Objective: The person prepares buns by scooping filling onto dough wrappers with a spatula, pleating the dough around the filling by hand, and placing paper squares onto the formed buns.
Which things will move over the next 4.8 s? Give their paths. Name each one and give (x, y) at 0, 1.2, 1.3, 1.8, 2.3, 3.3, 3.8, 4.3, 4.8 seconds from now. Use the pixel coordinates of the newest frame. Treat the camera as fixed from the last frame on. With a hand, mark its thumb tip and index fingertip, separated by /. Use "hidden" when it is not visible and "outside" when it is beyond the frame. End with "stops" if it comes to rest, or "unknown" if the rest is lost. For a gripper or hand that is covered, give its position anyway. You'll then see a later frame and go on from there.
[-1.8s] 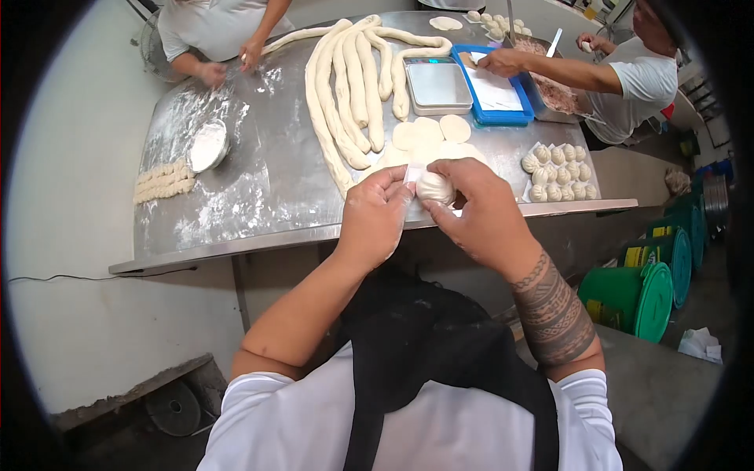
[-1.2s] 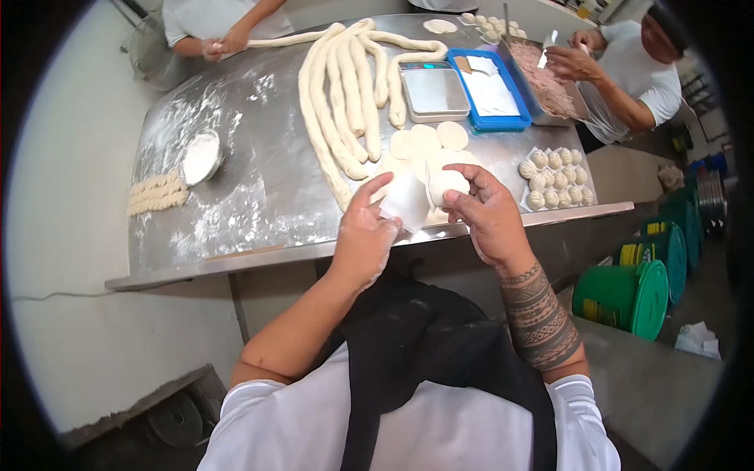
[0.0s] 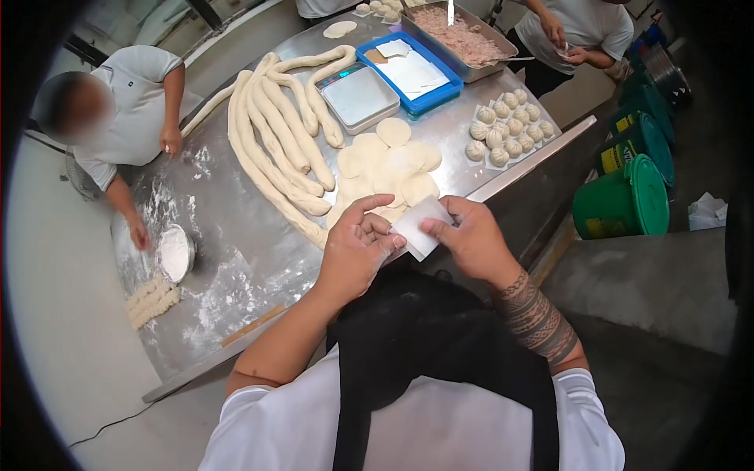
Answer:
white paper square: (421, 226) (383, 237) (378, 242) (393, 362) (430, 431) (398, 315) (363, 251) (375, 225) (409, 164)
left hand: (401, 240)/(389, 200) (347, 224)/(354, 207) (344, 231)/(351, 213) (398, 368)/(397, 345) (428, 430)/(424, 420) (395, 315)/(392, 308) (356, 243)/(355, 242) (370, 224)/(364, 215) (406, 168)/(403, 174)
right hand: (423, 225)/(428, 219) (401, 227)/(406, 224) (396, 233)/(402, 229) (412, 365)/(415, 353) (444, 438)/(447, 430) (432, 311)/(435, 293) (483, 132)/(485, 118) (480, 124)/(479, 117) (491, 115)/(455, 113)

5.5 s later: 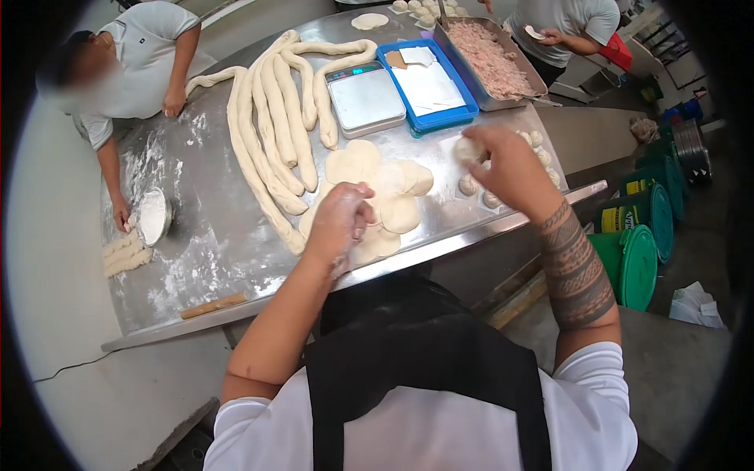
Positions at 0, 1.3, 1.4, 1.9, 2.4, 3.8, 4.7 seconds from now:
pleated white bun: hidden (494, 177) (476, 188) (375, 235) (364, 224) (456, 186) (455, 178)
white paper square: hidden (340, 207) (352, 208) (354, 214) (346, 223) hidden hidden
left hand: (359, 190)/(371, 195) (336, 212)/(336, 208) (342, 215)/(344, 206) (346, 221)/(359, 208) (336, 245)/(358, 201) (450, 196)/(453, 178) (435, 193)/(441, 171)
right hand: (472, 163)/(469, 137) (510, 172)/(487, 169) (498, 180)/(475, 173) (379, 254)/(378, 216) (364, 242)/(361, 211) (511, 277)/(521, 260) (520, 291)/(528, 276)

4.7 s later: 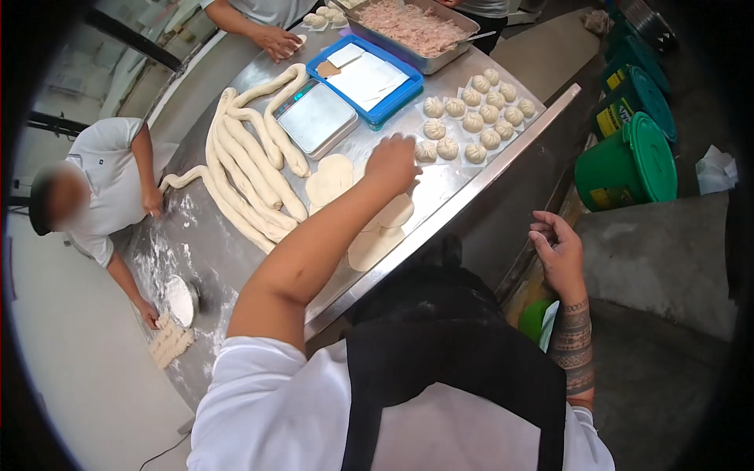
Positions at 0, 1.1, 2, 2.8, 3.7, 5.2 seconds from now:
round dough wrapper: hidden (445, 287) (388, 470) (335, 466) (383, 449) (400, 193)
metal spatula: (474, 38) hidden hidden hidden hidden (456, 37)
left hand: (414, 173)/(410, 151) (441, 279)/(440, 266) (378, 463)/(397, 445) outside/(341, 459) (380, 452)/(385, 438) (397, 190)/(395, 169)
right hand: (534, 234)/(535, 214) (505, 367)/(509, 345) outside/(392, 469) (348, 470)/(351, 466) outside (463, 41)/(463, 40)

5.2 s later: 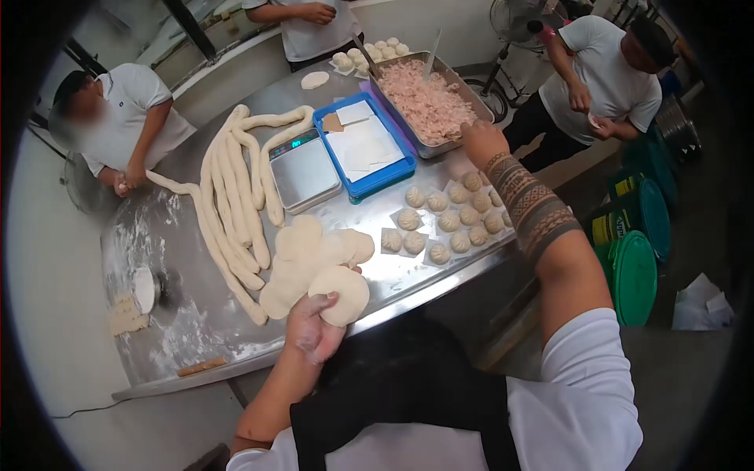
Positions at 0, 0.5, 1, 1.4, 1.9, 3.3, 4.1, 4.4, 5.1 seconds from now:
round dough wrapper: (338, 294) (358, 267) (360, 266) (364, 223) (386, 178) (400, 190) (375, 217) (377, 211) (361, 213)
metal spatula: (461, 133) (455, 110) (451, 123) (466, 125) (488, 148) (478, 163) (461, 132) (470, 131) (463, 161)
left hand: (334, 295)/(344, 268) (355, 261)/(361, 245) (356, 256)/(359, 245) (358, 211)/(364, 205) (363, 164)/(377, 158) (366, 172)/(390, 164) (369, 202)/(374, 204) (364, 197)/(372, 199) (344, 198)/(354, 195)
right hand: (469, 136)/(470, 135) (469, 124)/(465, 122) (468, 135)/(458, 128) (487, 146)/(472, 137) (509, 175)/(487, 161) (516, 196)/(488, 175) (477, 133)/(464, 130) (494, 137)/(481, 137) (481, 132)/(478, 132)

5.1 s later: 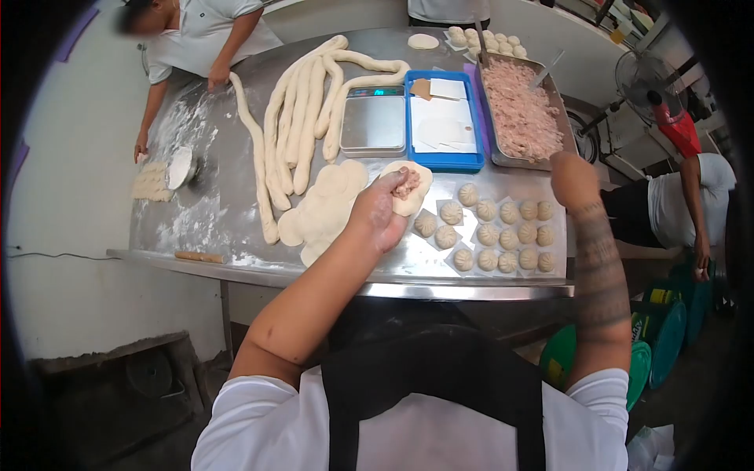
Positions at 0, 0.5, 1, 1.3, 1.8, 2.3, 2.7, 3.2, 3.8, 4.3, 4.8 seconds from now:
round dough wrapper: (406, 186) (287, 253) (200, 338) (180, 357) (173, 371) (180, 374) (204, 386) (220, 396) (229, 396) (208, 384) (203, 381)
metal spatula: (524, 186) (496, 216) hidden hidden hidden hidden hidden hidden hidden hidden hidden
left hand: (397, 164)/(409, 166) (277, 252)/(293, 228) (195, 338)/(202, 325) (174, 358)/(179, 346) (173, 373)/(174, 361) (176, 374)/(182, 364) (202, 382)/(208, 374) (215, 392)/(222, 384) (229, 391)/(233, 381) (204, 374)/(212, 372) (202, 374)/(209, 376)
right hand: (559, 167)/(556, 166) (332, 264)/(334, 255) (209, 350)/(218, 349) (185, 361)/(193, 361) (172, 374)/(182, 374) (183, 378)/(193, 378) (203, 389)/(214, 389) (221, 398)/(234, 399) (226, 401)/(237, 399) (208, 389)/(217, 388) (202, 388)/(212, 388)

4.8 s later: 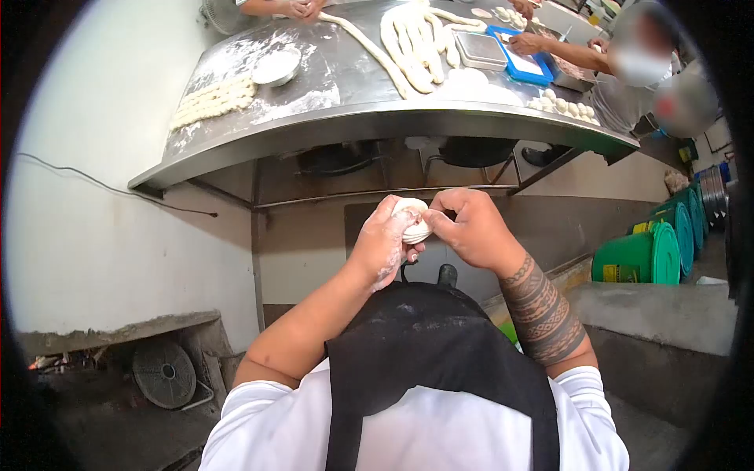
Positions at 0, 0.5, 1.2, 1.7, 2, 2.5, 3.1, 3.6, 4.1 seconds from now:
round dough wrapper: (411, 220) (399, 210) (403, 211) (399, 224) (392, 232) (382, 241) (372, 272) (358, 277) (353, 259)
left hand: (409, 209)/(419, 211) (370, 180)/(399, 198) (377, 178)/(403, 198) (377, 193)/(397, 213) (374, 200)/(392, 220) (366, 209)/(385, 229) (367, 213)/(389, 256) (349, 216)/(373, 259) (322, 225)/(366, 240)
right hand: (428, 217)/(438, 219) (415, 206)/(422, 213) (415, 211)/(426, 220) (413, 223)/(419, 226) (407, 231)/(412, 231) (399, 241)/(407, 238) (395, 282)/(394, 266) (375, 289)/(369, 277) (369, 261)/(376, 246)

